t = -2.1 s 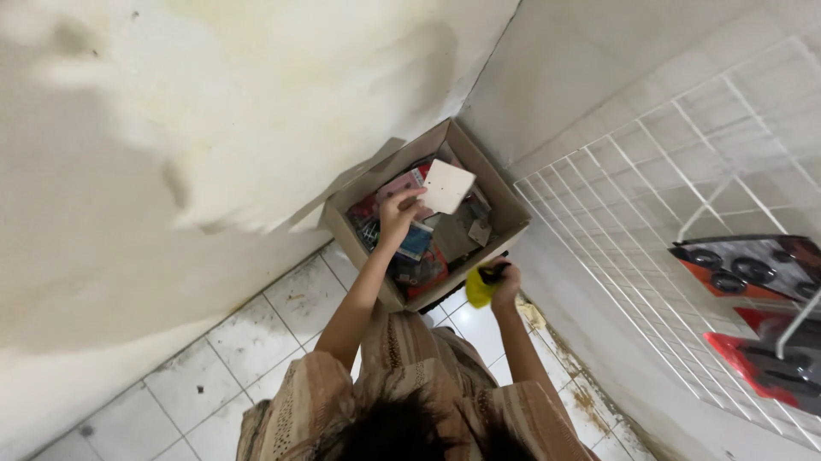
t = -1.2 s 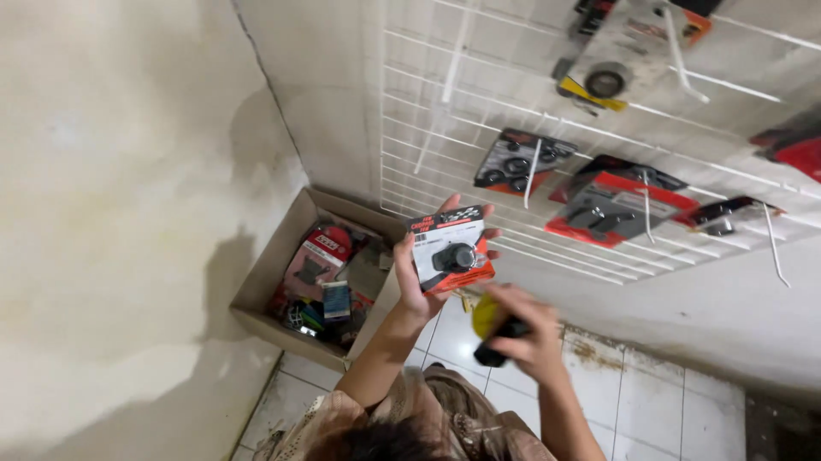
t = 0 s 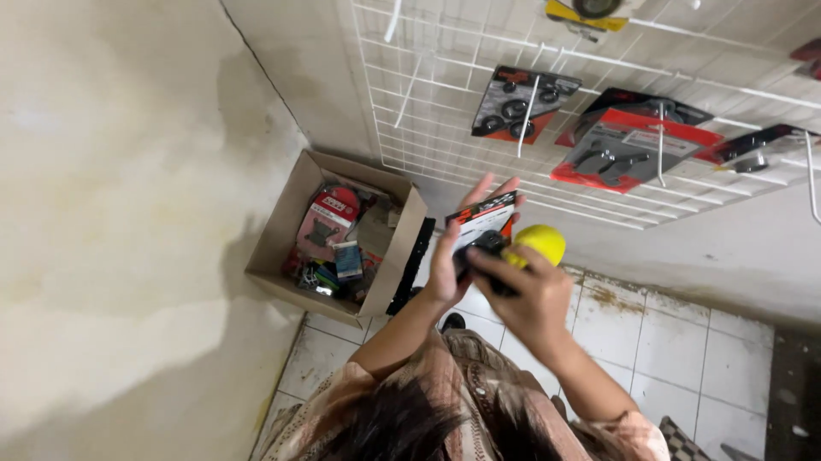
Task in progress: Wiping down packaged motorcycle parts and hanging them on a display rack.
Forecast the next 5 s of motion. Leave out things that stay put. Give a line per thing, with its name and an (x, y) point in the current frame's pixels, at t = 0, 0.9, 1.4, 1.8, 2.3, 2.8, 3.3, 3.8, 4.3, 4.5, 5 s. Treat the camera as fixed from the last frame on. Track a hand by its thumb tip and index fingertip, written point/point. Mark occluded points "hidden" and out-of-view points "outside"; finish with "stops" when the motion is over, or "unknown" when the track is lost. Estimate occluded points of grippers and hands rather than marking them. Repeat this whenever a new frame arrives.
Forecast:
black rubber cap on red, white and black card: (482, 234) (470, 238) (474, 242) (449, 235) (453, 239) (451, 231) (513, 250) (443, 245) (442, 239) stops
yellow and black wiping cloth: (520, 256) (536, 266) (520, 252) (494, 268) (497, 256) (475, 296) (539, 256) (492, 275) (485, 281) (519, 277) (471, 252)
left hand: (452, 219)/(493, 173) (419, 218)/(470, 170) (434, 231)/(478, 178) (406, 224)/(442, 171) (423, 231)/(459, 180) (404, 219)/(437, 167) (462, 229)/(446, 171) (406, 270)/(453, 170) (404, 237)/(478, 181) (411, 237)/(464, 178) (410, 217)/(463, 184)
right hand: (479, 268)/(478, 257) (502, 266)/(501, 260) (496, 247)/(496, 236) (472, 270)/(469, 264) (465, 262)/(460, 252) (457, 283)/(458, 276) (523, 261)/(524, 258) (462, 286)/(455, 276) (463, 291)/(461, 261) (501, 262)/(519, 242) (451, 259)/(458, 229)

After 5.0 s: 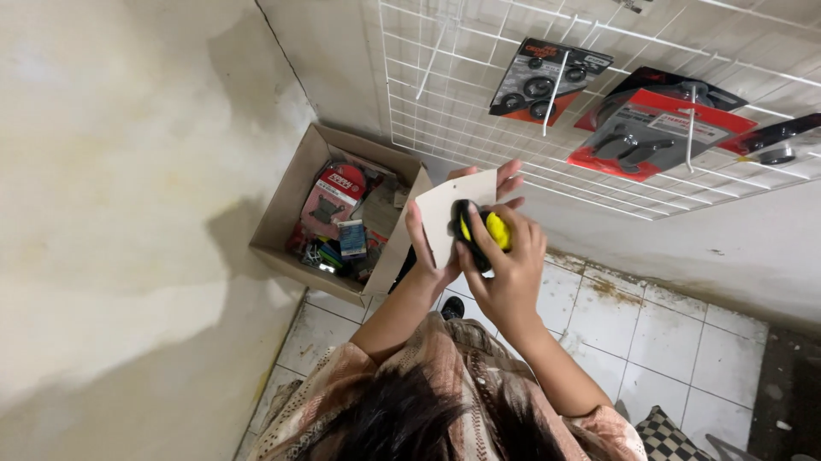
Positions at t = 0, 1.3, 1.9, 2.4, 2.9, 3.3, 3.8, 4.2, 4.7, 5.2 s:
black rubber cap on red, white and black card: (455, 218) (493, 231) (504, 201) (505, 159) (506, 171) (504, 169) (470, 157) (470, 157) (449, 142) (464, 143)
yellow and black wiping cloth: (481, 233) (521, 231) (557, 189) (483, 200) (497, 194) (488, 191) (485, 205) (492, 182) (476, 206) (521, 187)
left hand: (419, 195)/(476, 162) (480, 193)/(524, 184) (492, 163)/(527, 160) (468, 115)/(524, 93) (466, 133)/(513, 107) (453, 130)/(500, 110) (419, 122)/(470, 84) (426, 135)/(492, 94) (397, 118)/(445, 75) (414, 121)/(465, 78)
right hand: (460, 240)/(469, 208) (496, 228)/(506, 206) (540, 171)/(557, 145) (464, 189)/(472, 168) (476, 184)/(482, 158) (468, 186)/(468, 164) (462, 205)/(463, 183) (472, 174)/(477, 150) (453, 200)/(454, 181) (499, 178)/(505, 160)

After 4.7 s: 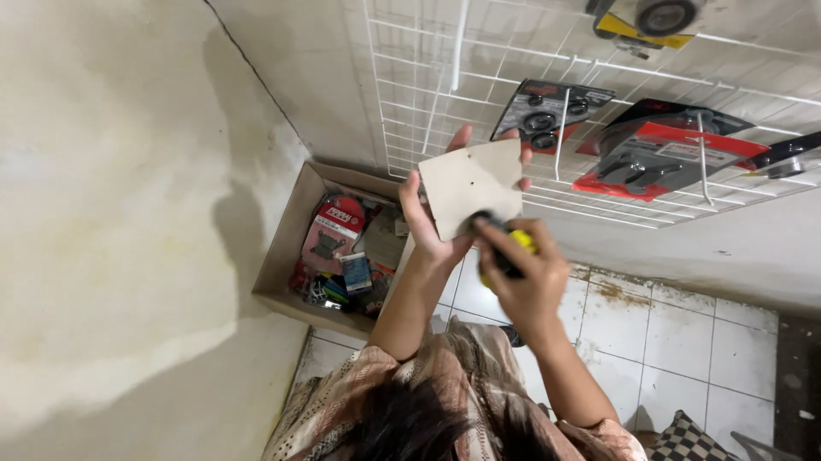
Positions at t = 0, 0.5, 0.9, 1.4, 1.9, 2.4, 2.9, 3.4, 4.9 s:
black rubber cap on red, white and black card: (472, 187) (488, 188) (511, 196) (514, 202) (493, 216) (520, 219) (613, 210) (784, 144) (769, 147)
yellow and black wiping cloth: (504, 248) (549, 228) (546, 217) (566, 204) (541, 240) (540, 251) (591, 274) (721, 279) (702, 285)
left hand: (418, 168)/(464, 121) (436, 169)/(484, 124) (468, 177)/(524, 139) (471, 196)/(535, 144) (443, 219)/(511, 158) (498, 232)/(506, 152) (611, 218)/(583, 119) (730, 174)/(753, 98) outside
right hand: (478, 242)/(479, 225) (525, 218)/(530, 201) (520, 205)/(523, 189) (542, 188)/(550, 176) (520, 226)/(527, 214) (525, 252)/(528, 242) (601, 247)/(603, 245) (771, 217)/(750, 234) (747, 219)/(741, 253)

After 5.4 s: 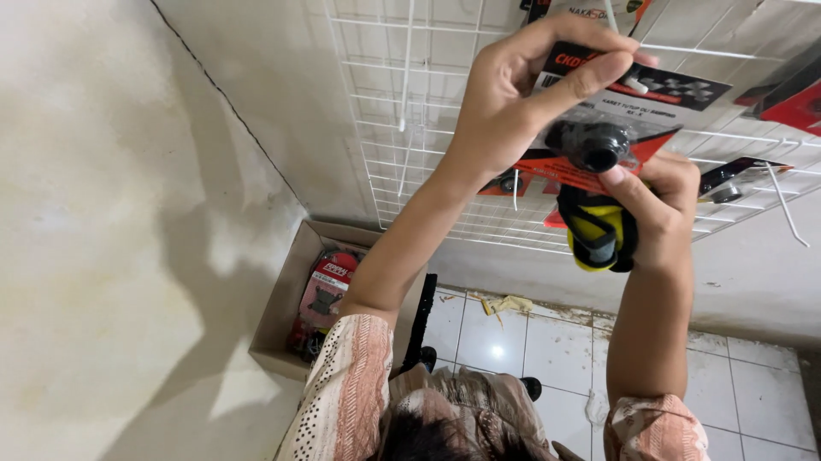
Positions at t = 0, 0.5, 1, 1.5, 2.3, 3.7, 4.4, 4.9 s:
black rubber cap on red, white and black card: (609, 122) (589, 70) (582, 46) (538, 55) stops
yellow and black wiping cloth: (597, 230) (581, 181) (578, 161) (516, 242) (402, 267) (396, 313) (418, 292) (450, 281)
clear and red packet of small metal parts: hidden hidden hidden hidden hidden hidden (327, 274) (409, 258)
left hand: (617, 76)/(623, 55) (589, 34)/(591, 11) (557, 36)/(538, 46) (444, 239)/(445, 235) (348, 321)/(346, 313) (332, 311)/(333, 316) (332, 284)/(312, 290) (387, 261)/(391, 241)
right hand: (610, 174)/(607, 192) (597, 115)/(594, 146) (599, 90)/(582, 115) (514, 188)/(508, 209) (410, 247)/(417, 244) (415, 309)/(397, 308) (422, 252)/(412, 265) (439, 271)/(438, 265)

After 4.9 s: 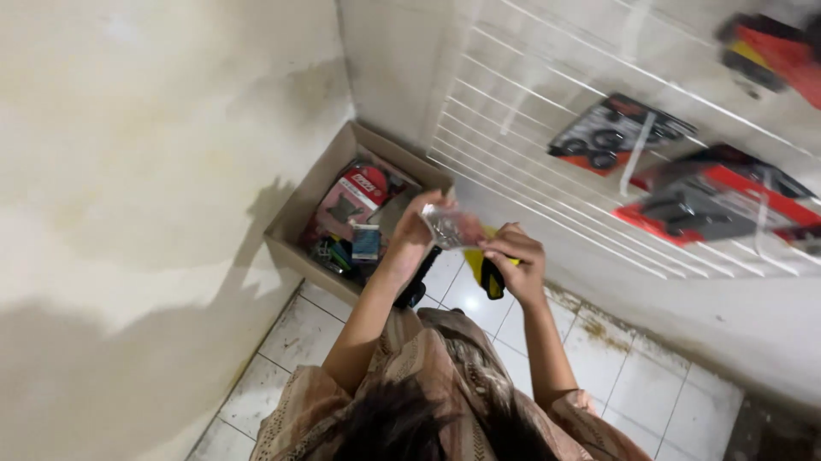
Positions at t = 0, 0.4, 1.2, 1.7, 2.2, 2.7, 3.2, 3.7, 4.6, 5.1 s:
yellow and black wiping cloth: (489, 268) (571, 274) (594, 294) (563, 277) (546, 286) (572, 304) (592, 303) (593, 294) (585, 293) (629, 262)
clear and red packet of small metal parts: (453, 227) (510, 253) (543, 256) (548, 245) (549, 248) (549, 255) (530, 258) (530, 260) (521, 261) (591, 221)
left hand: (429, 221)/(438, 198) (474, 217)/(524, 226) (531, 262)/(537, 226) (507, 244)/(538, 221) (504, 246)/(533, 223) (511, 245)/(541, 219) (486, 259)/(524, 230) (495, 240)/(532, 232) (491, 242)/(516, 237) (563, 210)/(579, 183)
right hand: (481, 253)/(482, 245) (538, 280)/(538, 274) (581, 292)/(614, 287) (531, 287)/(540, 262) (524, 295)/(537, 263) (558, 298)/(569, 272) (582, 293)/(594, 270) (581, 282)/(594, 262) (568, 278)/(584, 259) (611, 243)/(626, 225)

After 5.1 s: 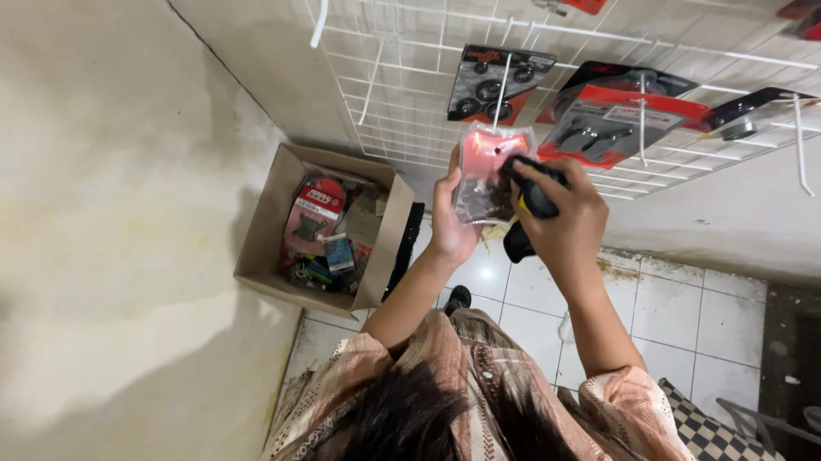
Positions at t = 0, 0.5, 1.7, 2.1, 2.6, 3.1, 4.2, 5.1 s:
yellow and black wiping cloth: (532, 201) (530, 197) (485, 211) (477, 211) (488, 204) (482, 218) (476, 257) (485, 252)
clear and red packet of small metal parts: (490, 173) (482, 191) (453, 212) (446, 208) (461, 170) (460, 175) (461, 182) (471, 181)
left hand: (456, 172)/(469, 139) (456, 184)/(461, 147) (434, 194)/(453, 146) (426, 192)/(436, 143) (428, 167)/(440, 106) (425, 168)/(438, 116) (419, 164)/(430, 125) (429, 174)/(438, 121)
right hand: (512, 188)/(515, 167) (505, 187)/(514, 164) (468, 202)/(464, 173) (459, 212)/(447, 172) (470, 208)/(457, 154) (466, 220)/(460, 159) (461, 266)/(443, 229) (475, 263)/(450, 229)

